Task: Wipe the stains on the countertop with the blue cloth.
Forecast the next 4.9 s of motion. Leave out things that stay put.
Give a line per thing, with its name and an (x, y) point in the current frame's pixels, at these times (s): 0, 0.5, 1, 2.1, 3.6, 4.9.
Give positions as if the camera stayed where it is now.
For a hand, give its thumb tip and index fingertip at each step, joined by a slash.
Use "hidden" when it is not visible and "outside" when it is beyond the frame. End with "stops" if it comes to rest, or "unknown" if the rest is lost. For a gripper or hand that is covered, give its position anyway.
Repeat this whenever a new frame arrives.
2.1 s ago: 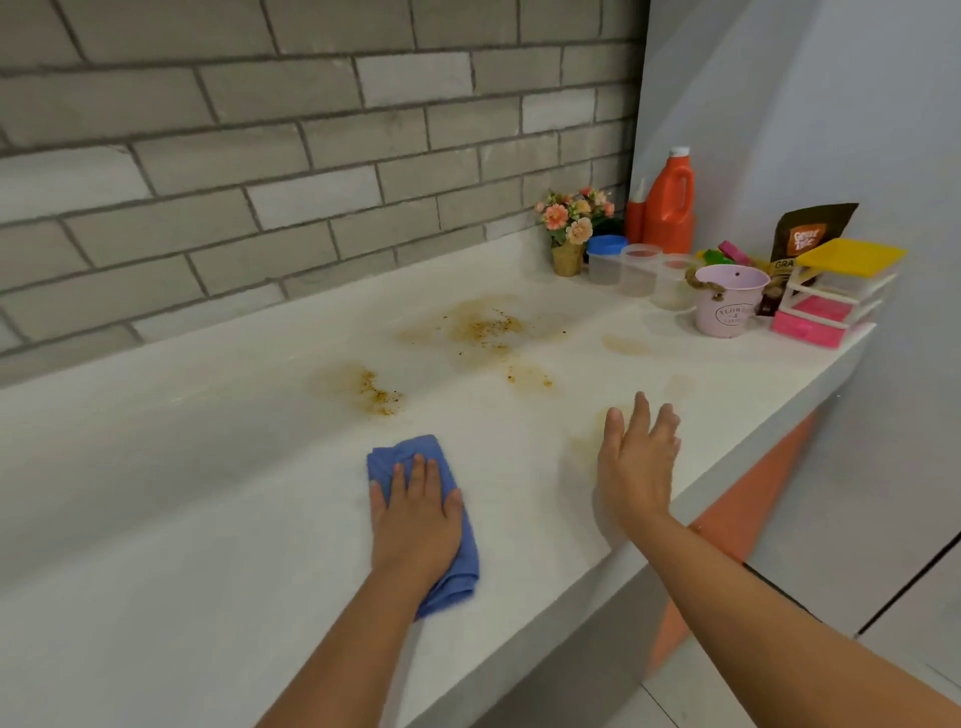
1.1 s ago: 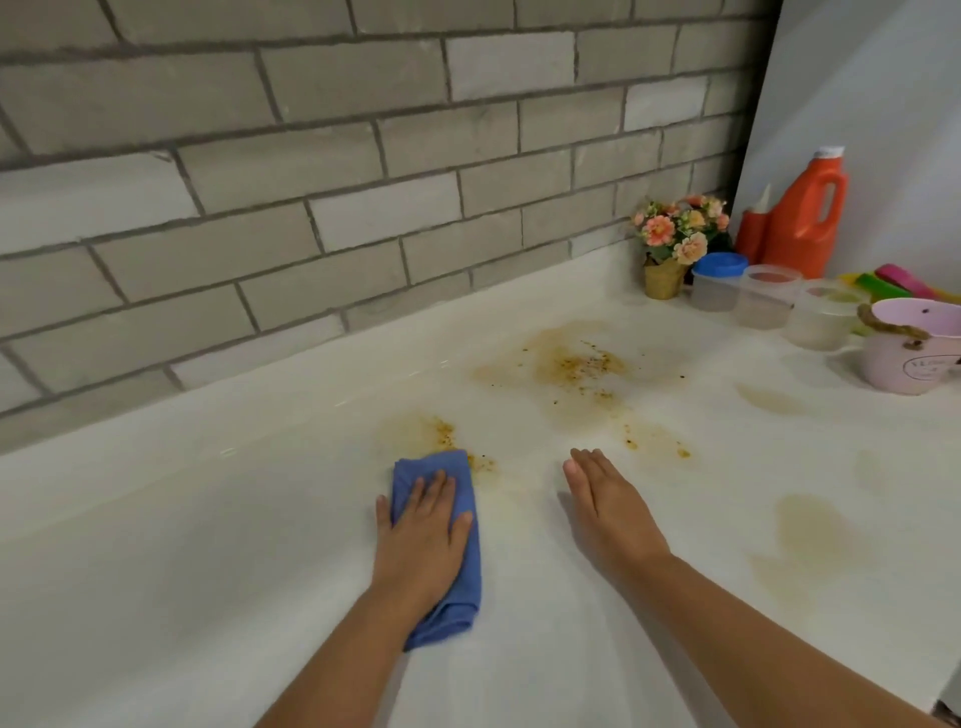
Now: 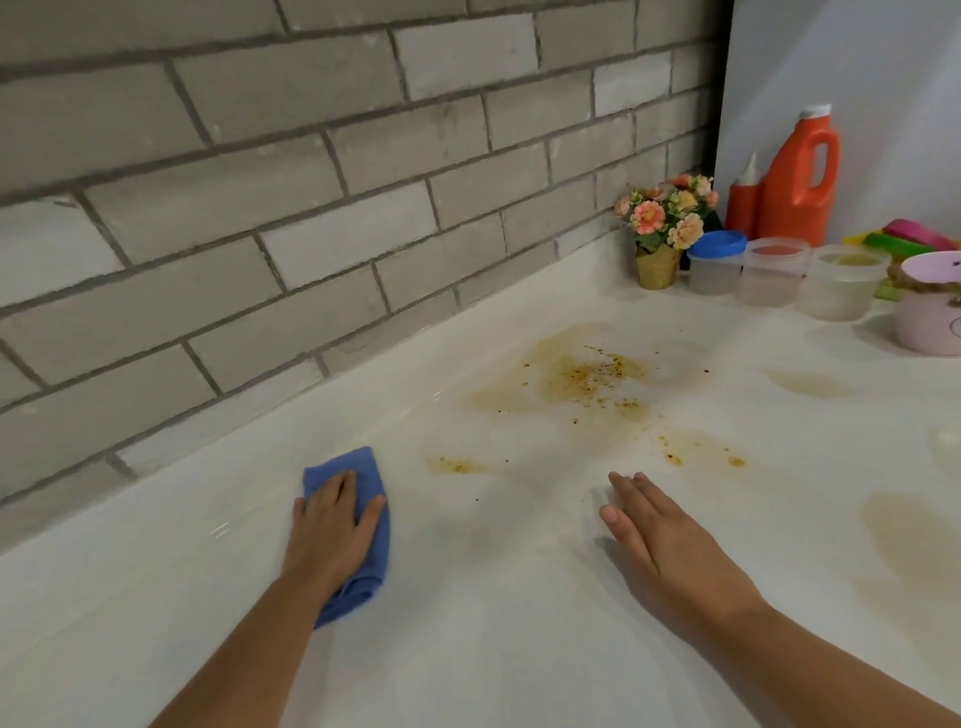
blue cloth: (345, 533) (417, 548) (396, 479) (406, 510) outside outside
left hand: (376, 496)/(352, 471) (467, 517)/(437, 469) (427, 450)/(403, 427) (429, 473)/(412, 444) outside/(707, 643) outside/(926, 500)
right hand: (618, 509)/(609, 463) (606, 514)/(604, 465) (594, 515)/(601, 463) (605, 508)/(617, 459) outside/(951, 431) outside

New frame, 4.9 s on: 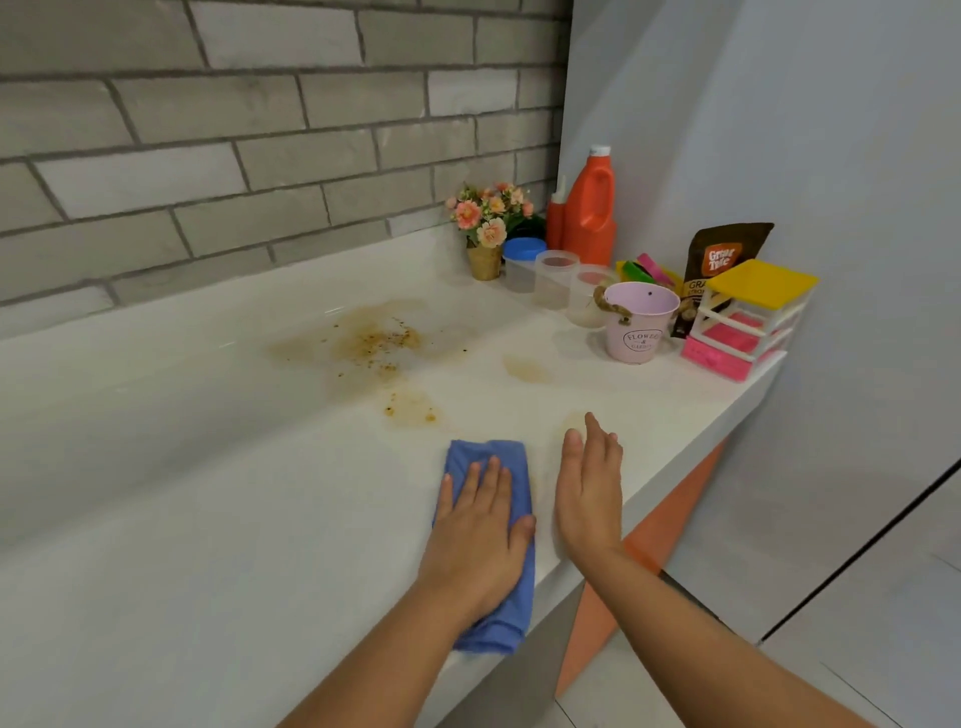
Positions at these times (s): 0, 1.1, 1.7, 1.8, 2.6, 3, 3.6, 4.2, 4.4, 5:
blue cloth: (486, 543) (593, 467) (570, 410) (615, 422) (590, 437) (553, 407) (542, 416) (477, 419) (406, 443) (373, 486)
left hand: (536, 508)/(503, 451) (620, 438)/(593, 400) (593, 380)/(565, 360) (638, 397)/(616, 371) (533, 409)/(507, 397) (339, 458)/(304, 440) (333, 448)/(299, 436) (303, 448)/(280, 431) (297, 448)/(275, 432) (265, 460)/(253, 443)
right hand: (573, 432)/(588, 411) (652, 381)/(659, 360) (668, 376)/(671, 355) (674, 377)/(673, 353) (568, 401)/(568, 390) (531, 392)/(532, 363) (518, 390)/(518, 363) (443, 400)/(441, 372) (369, 430)/(369, 400) (335, 470)/(326, 438)

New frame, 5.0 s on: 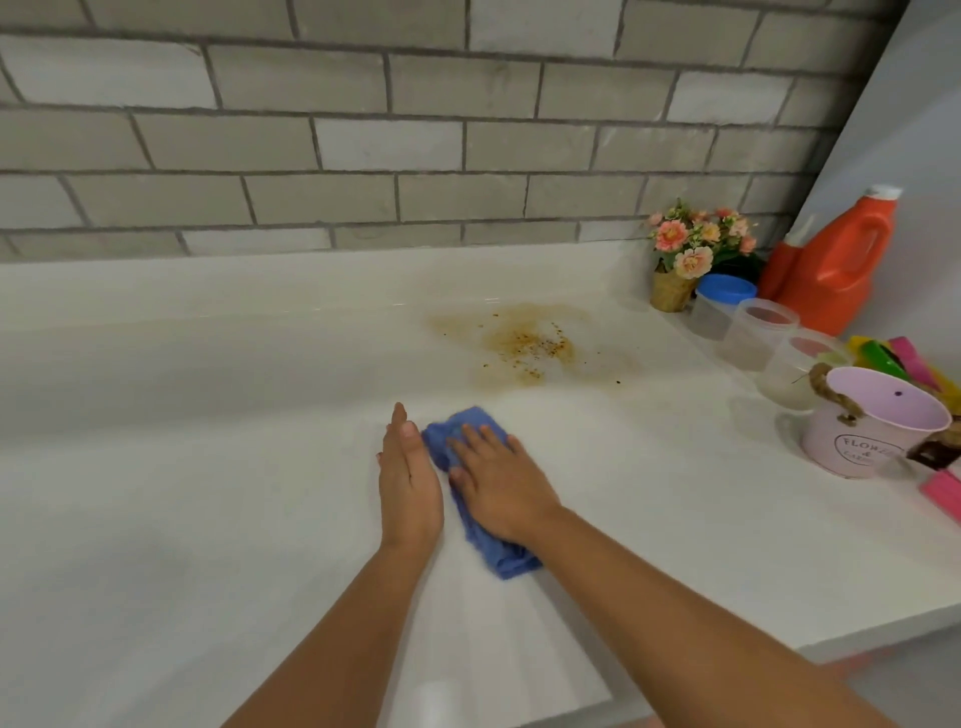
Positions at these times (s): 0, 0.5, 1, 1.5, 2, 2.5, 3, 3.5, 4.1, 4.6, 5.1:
blue cloth: (483, 489) (610, 498) (772, 535) (801, 554) (674, 391) (648, 448) (625, 368) (615, 427) (570, 423) (545, 453) (480, 435)
left hand: (400, 427)/(395, 406) (436, 429)/(420, 409) (454, 439)/(428, 420) (497, 407)/(460, 395) (488, 403)/(448, 390) (490, 402)/(450, 389) (488, 400)/(450, 385) (478, 396)/(449, 384) (452, 395)/(435, 382) (434, 399)/(420, 381) (397, 386)/(397, 365)
right hand: (455, 460)/(456, 423) (570, 466)/(592, 430) (745, 505)/(757, 460) (764, 507)/(775, 461) (653, 364)/(665, 344) (613, 415)/(596, 391) (603, 344)/(605, 330) (583, 402)/(571, 377) (546, 393)/(531, 374) (511, 422)/(496, 397) (443, 412)/(444, 384)

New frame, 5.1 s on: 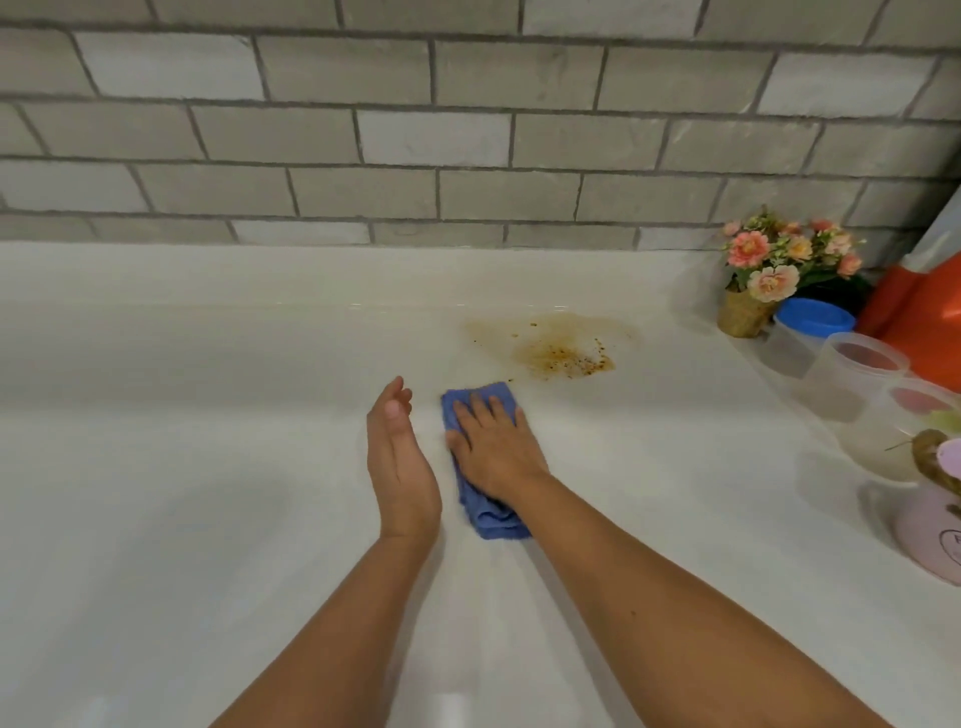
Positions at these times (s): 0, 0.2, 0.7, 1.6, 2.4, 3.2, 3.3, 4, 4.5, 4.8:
blue cloth: (490, 458) (470, 605) (458, 506) (639, 642) (700, 405) (649, 344) (642, 355) (605, 356) (597, 381) (597, 370)
left hand: (386, 403)/(398, 377) (320, 383)/(349, 367) (268, 462)/(298, 450) (471, 444)/(452, 419) (459, 348)/(443, 346) (474, 345)/(448, 340) stops
right hand: (451, 430)/(459, 398) (416, 592)/(390, 534) (403, 488)/(417, 440) (634, 611)/(585, 513) (696, 376)/(718, 360) (632, 321)/(634, 307) (620, 331)/(621, 314) (587, 328)/(590, 313) (569, 348)/(574, 332) (578, 337)/(579, 335)

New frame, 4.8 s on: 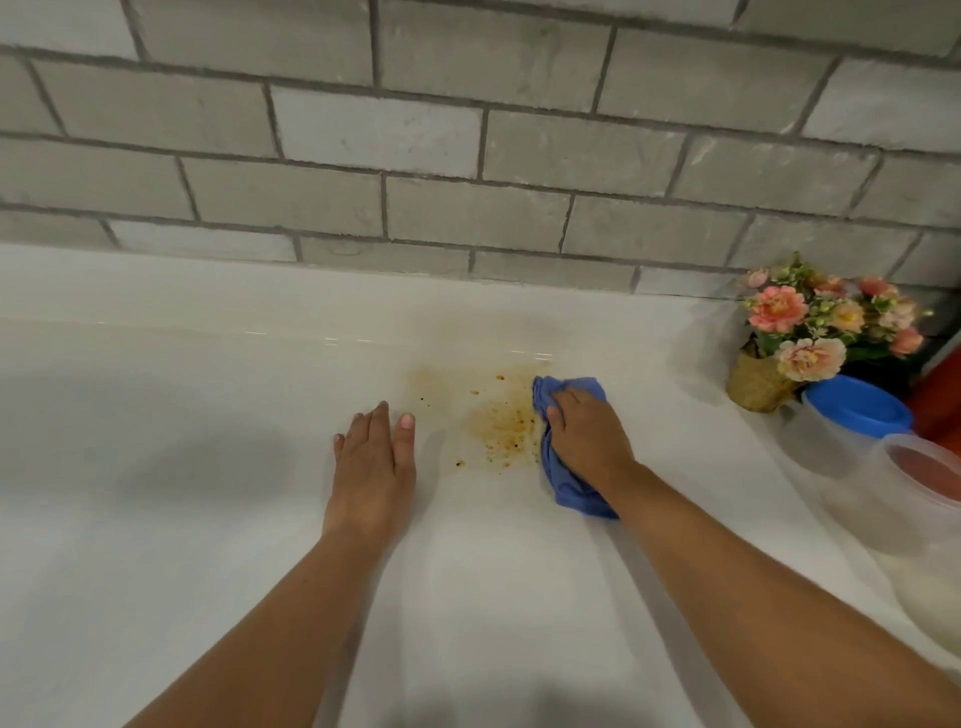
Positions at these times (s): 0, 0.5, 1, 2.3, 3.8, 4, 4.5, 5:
blue cloth: (575, 446) (566, 450) (566, 481) (537, 510) (512, 400) (499, 475) (498, 409) (527, 502)
left hand: (403, 420)/(382, 399) (398, 420)/(380, 401) (400, 420)/(380, 402) (400, 420)/(383, 400) (400, 419)/(380, 397) (398, 419)/(377, 397) (377, 409)/(369, 391) (348, 403)/(339, 374)
right hand: (553, 402)/(555, 396) (548, 402)/(548, 393) (543, 427)/(538, 424) (500, 465)/(501, 429) (486, 370)/(488, 354) (464, 429)/(466, 407) (466, 379)/(477, 352) (494, 453)/(495, 417)

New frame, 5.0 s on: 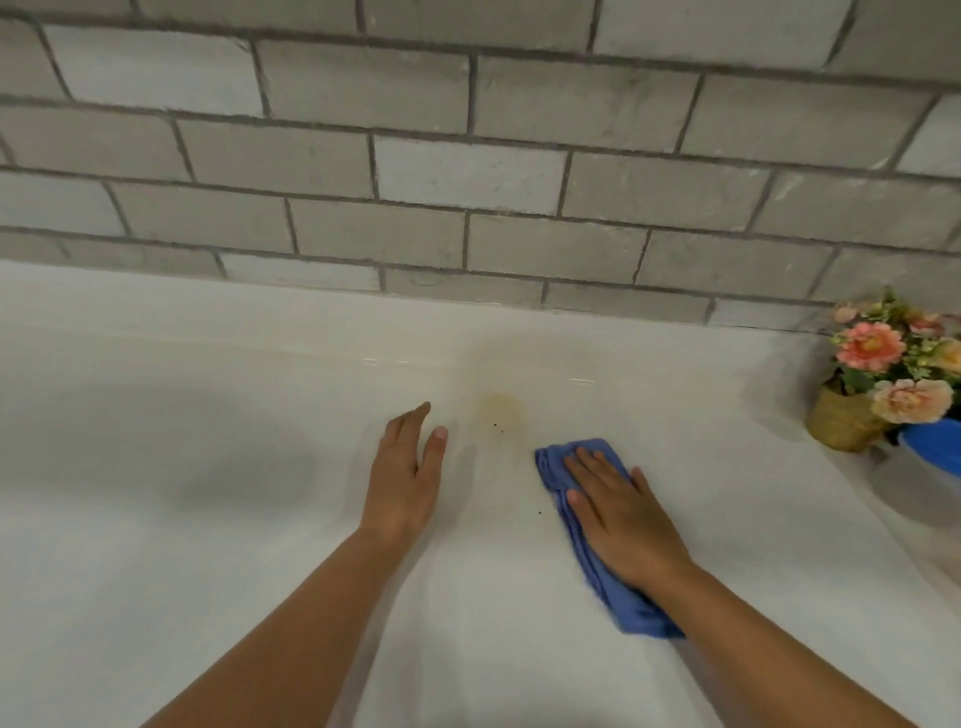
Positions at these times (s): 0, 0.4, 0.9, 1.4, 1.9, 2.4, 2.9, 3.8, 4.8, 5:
blue cloth: (605, 534) (560, 421) (605, 441) (516, 507) (480, 508) (645, 468) (649, 545) outside outside outside
left hand: (437, 429)/(425, 400) (396, 425)/(388, 404) (387, 423)/(387, 407) (371, 420)/(370, 404) (380, 421)/(373, 405) (381, 420)/(378, 404) (375, 423)/(378, 410) outside/(349, 644) outside outside
right hand: (572, 483)/(570, 446) (527, 383)/(571, 371) (577, 405)/(585, 383) (469, 482)/(465, 439) (444, 477)/(435, 460) (625, 437)/(621, 412) (616, 497)/(621, 455) outside outside/(744, 718) (540, 707)/(584, 621)

